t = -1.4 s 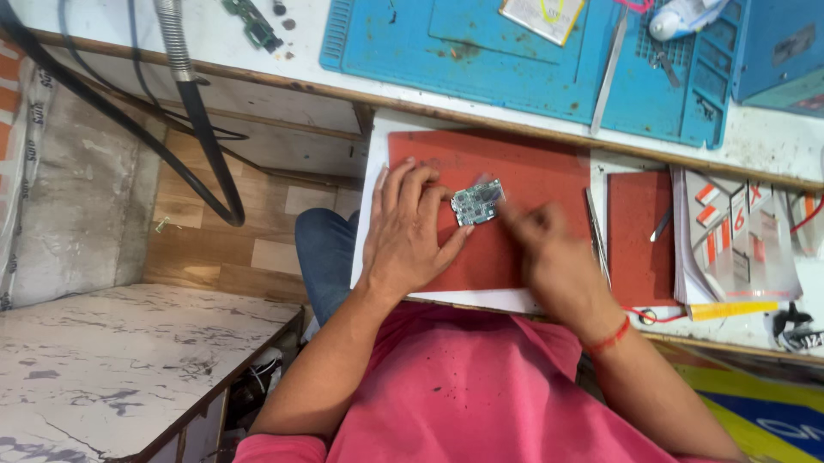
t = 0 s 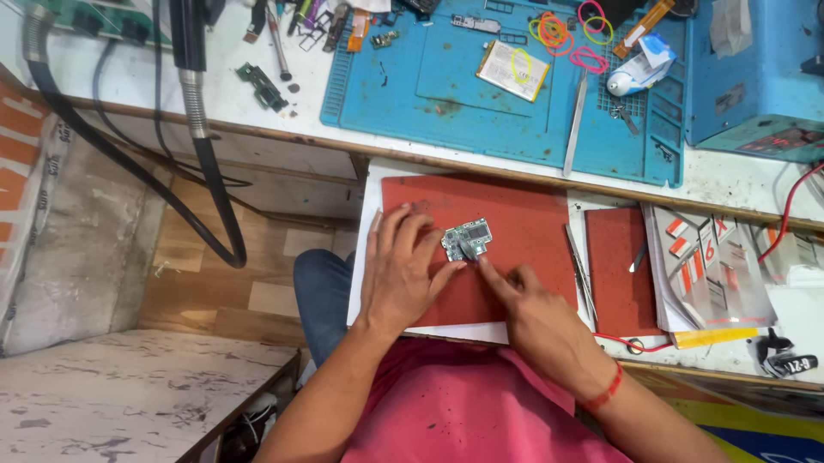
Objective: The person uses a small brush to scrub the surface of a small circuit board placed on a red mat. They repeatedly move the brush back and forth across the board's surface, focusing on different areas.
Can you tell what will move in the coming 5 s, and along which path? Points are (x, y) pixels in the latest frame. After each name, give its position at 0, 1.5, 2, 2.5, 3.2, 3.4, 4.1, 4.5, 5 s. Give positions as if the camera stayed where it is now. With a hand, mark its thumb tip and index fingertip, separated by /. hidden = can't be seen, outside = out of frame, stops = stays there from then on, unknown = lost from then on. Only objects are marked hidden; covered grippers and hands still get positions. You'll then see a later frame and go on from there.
small cleaning brush: (470, 250) (487, 220) (483, 226) (461, 234) (485, 220) (484, 221) (478, 235) (461, 255) (461, 252)
right hand: (521, 296)/(482, 250) (526, 278)/(503, 234) (521, 280)/(494, 233) (514, 281)/(475, 240) (523, 281)/(491, 240) (523, 276)/(499, 234) (521, 284)/(491, 244) (511, 292)/(471, 256) (509, 288)/(470, 251)

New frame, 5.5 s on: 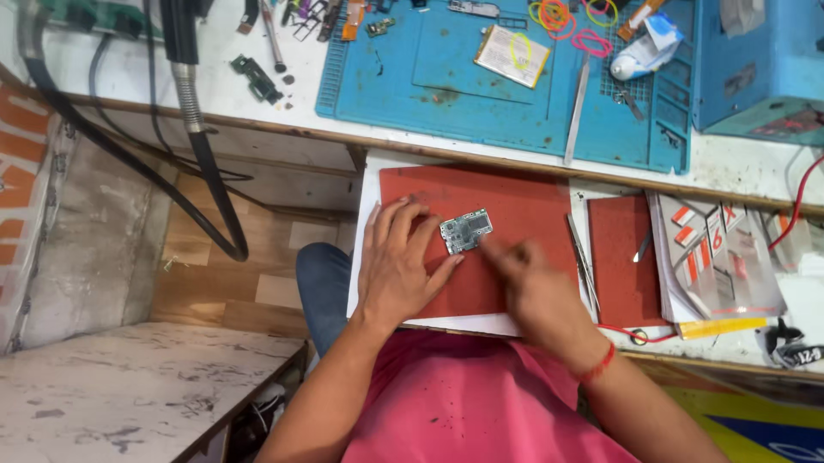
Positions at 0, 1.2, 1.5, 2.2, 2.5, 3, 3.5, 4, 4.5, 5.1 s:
small cleaning brush: (472, 235) (475, 212) (462, 234) (455, 242) (475, 231) (482, 216) (479, 224) (474, 230) (474, 237) (479, 217)
right hand: (518, 276)/(486, 234) (515, 263)/(490, 220) (510, 277)/(478, 235) (502, 277)/(466, 244) (524, 268)/(488, 230) (528, 269)/(497, 225) (520, 273)/(488, 234) stops

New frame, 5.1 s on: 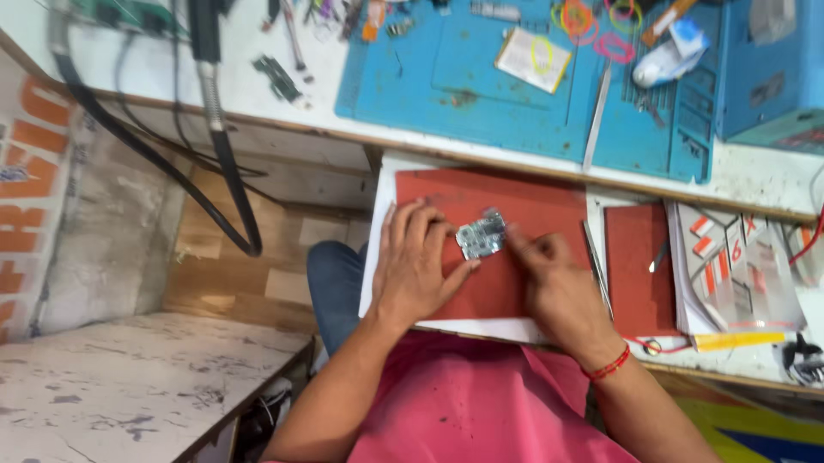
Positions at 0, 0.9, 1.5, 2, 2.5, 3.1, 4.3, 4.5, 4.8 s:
small cleaning brush: (498, 220) (474, 246) (496, 216) (498, 214) (488, 226) (484, 243) (501, 215) (492, 227) (499, 233)
right hand: (539, 279)/(506, 235) (520, 284)/(485, 249) (540, 274)/(512, 232) (541, 273)/(512, 227) (534, 279)/(501, 236) (529, 291)/(499, 249) (538, 271)/(513, 227) (529, 278)/(503, 235) (537, 291)/(512, 244)

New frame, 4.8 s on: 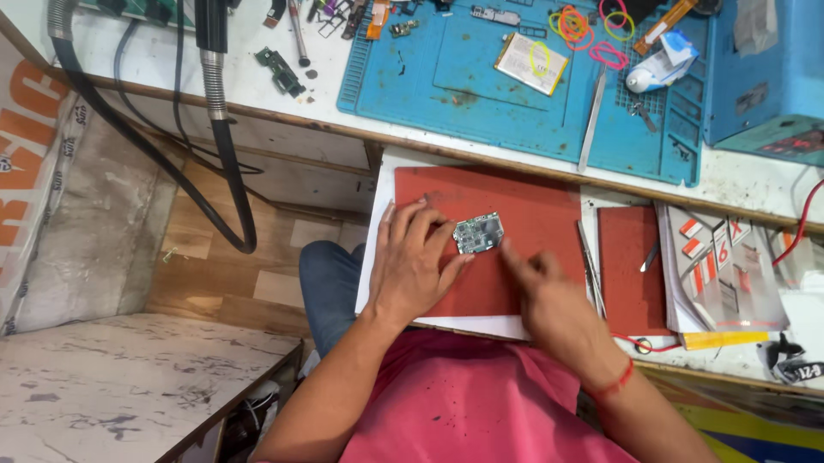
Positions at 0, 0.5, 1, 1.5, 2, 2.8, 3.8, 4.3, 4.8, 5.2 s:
small cleaning brush: (496, 234) (485, 209) (492, 214) (489, 223) (487, 224) (474, 249) (475, 246) (474, 231) (486, 218) (472, 232)
right hand: (532, 291)/(508, 245) (521, 280)/(498, 235) (521, 265)/(504, 231) (523, 274)/(501, 235) (521, 275)/(495, 235) (520, 290)/(484, 252) (524, 288)/(487, 248) (516, 275)/(482, 236) (525, 272)/(498, 230) (517, 275)/(481, 239)

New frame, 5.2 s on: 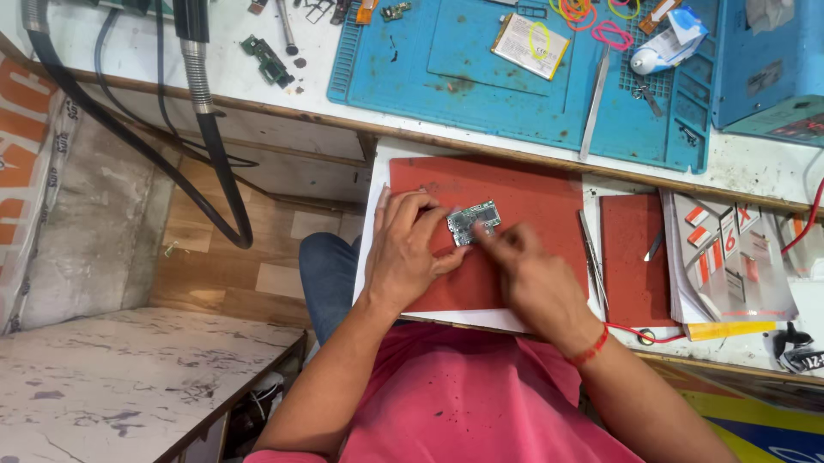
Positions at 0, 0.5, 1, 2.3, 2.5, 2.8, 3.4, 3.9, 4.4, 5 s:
small cleaning brush: (467, 221) (475, 230) (469, 227) (484, 217) (485, 224) (484, 209) (481, 229) (483, 219) (492, 211) (470, 247)
small green circuit board: (474, 223) (473, 225) (472, 220) (468, 234) (473, 231) (467, 229) (469, 235) (468, 238) (473, 234) (477, 236)
left hand: (460, 253)/(445, 211) (460, 253)/(443, 212) (457, 252)/(441, 208) (460, 257)/(445, 221) (456, 252)/(447, 222) (455, 253)/(444, 224) (457, 255)/(438, 221) (460, 269)/(438, 228) (465, 263)/(443, 229) (465, 262)/(445, 205)
right hand: (514, 265)/(477, 228) (518, 270)/(483, 231) (507, 278)/(475, 233) (523, 263)/(490, 222) (532, 264)/(497, 231) (532, 258)/(499, 223) (524, 271)/(494, 237) (520, 272)/(492, 233) (528, 267)/(505, 226) (519, 289)/(483, 248)

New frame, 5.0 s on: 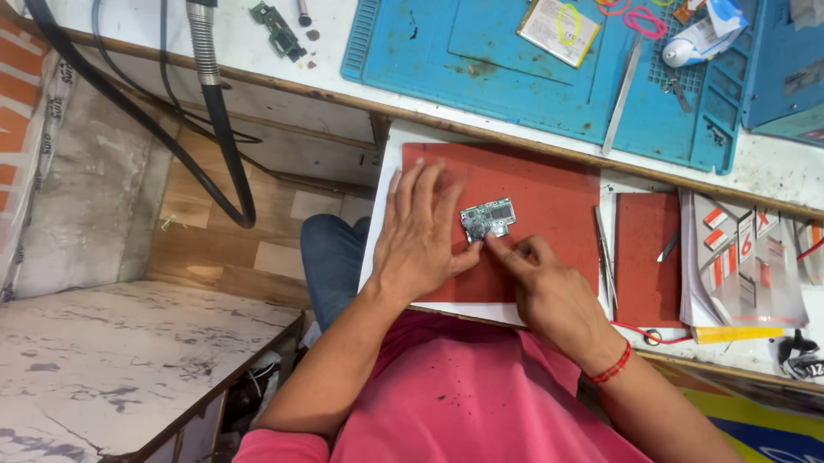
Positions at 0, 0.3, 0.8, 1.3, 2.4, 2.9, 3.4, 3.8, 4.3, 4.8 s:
small cleaning brush: (480, 230) (481, 227) (492, 221) (496, 213) (500, 225) (482, 226) (478, 228) (481, 212) (475, 216) (474, 225)
left hand: (475, 245)/(458, 186) (477, 248)/(467, 179) (478, 244)/(465, 194) (475, 242)/(461, 206) (474, 241)/(458, 207) (473, 240)/(461, 203) (472, 246)/(459, 204) (475, 244)/(458, 204) (472, 248)/(461, 204) (472, 244)/(459, 194)
right hand: (527, 274)/(493, 232) (528, 276)/(496, 235) (537, 269)/(505, 224) (537, 264)/(508, 223) (537, 276)/(508, 224) (527, 279)/(492, 230) (522, 265)/(488, 228) (530, 259)/(493, 220) (517, 269)/(489, 225) (516, 274)/(483, 229)

